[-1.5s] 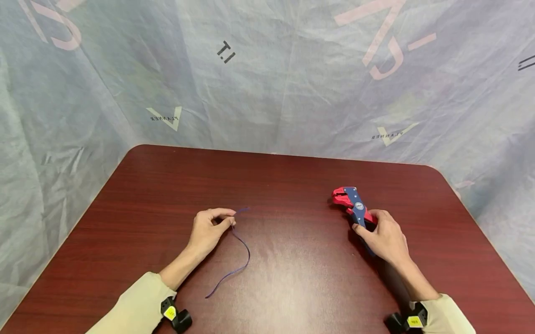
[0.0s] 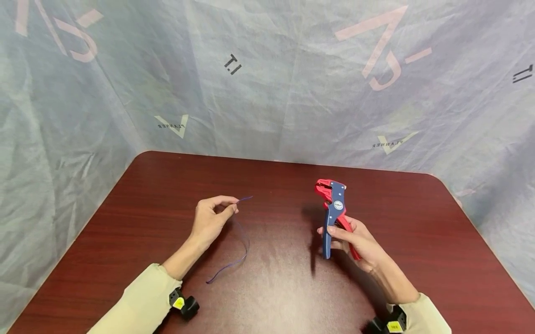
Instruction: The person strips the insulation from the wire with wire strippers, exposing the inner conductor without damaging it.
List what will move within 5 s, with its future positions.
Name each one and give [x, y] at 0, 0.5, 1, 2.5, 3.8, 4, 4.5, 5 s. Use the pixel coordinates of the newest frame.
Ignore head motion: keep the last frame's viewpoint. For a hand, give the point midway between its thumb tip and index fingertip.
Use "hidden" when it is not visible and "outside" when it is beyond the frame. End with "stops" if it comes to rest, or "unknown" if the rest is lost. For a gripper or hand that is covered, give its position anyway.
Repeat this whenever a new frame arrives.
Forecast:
thin blue wire: [246, 235] [252, 226] [255, 223] [262, 226] [266, 227] [268, 229] stops
red and blue wire stripper: [337, 211] [327, 205] [317, 208] [310, 215] [305, 220] stops
left hand: [237, 205] [246, 196] [253, 190] [264, 195] [267, 198] [268, 200] [271, 202] [272, 205]
right hand: [326, 224] [316, 217] [309, 227] [300, 239] [296, 246] [295, 247] [294, 249] [294, 252]

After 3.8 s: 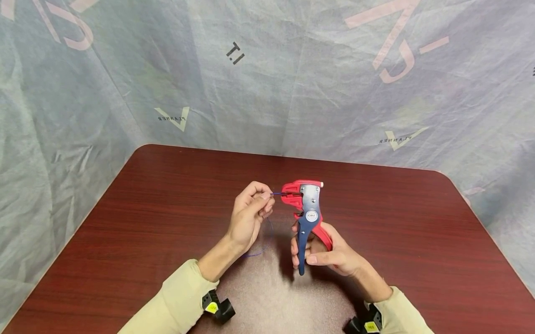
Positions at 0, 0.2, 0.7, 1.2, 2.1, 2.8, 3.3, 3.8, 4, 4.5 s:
thin blue wire: [269, 225] [271, 227] [273, 229] [271, 230] [263, 228] [262, 227] [259, 229] [258, 230] [242, 230] [242, 229]
left hand: [270, 196] [272, 197] [275, 199] [276, 203] [274, 205] [272, 204] [271, 205] [266, 205] [249, 200] [249, 195]
right hand: [300, 246] [299, 247] [298, 249] [298, 252] [291, 259] [295, 258] [295, 257] [298, 256] [304, 251] [308, 247]

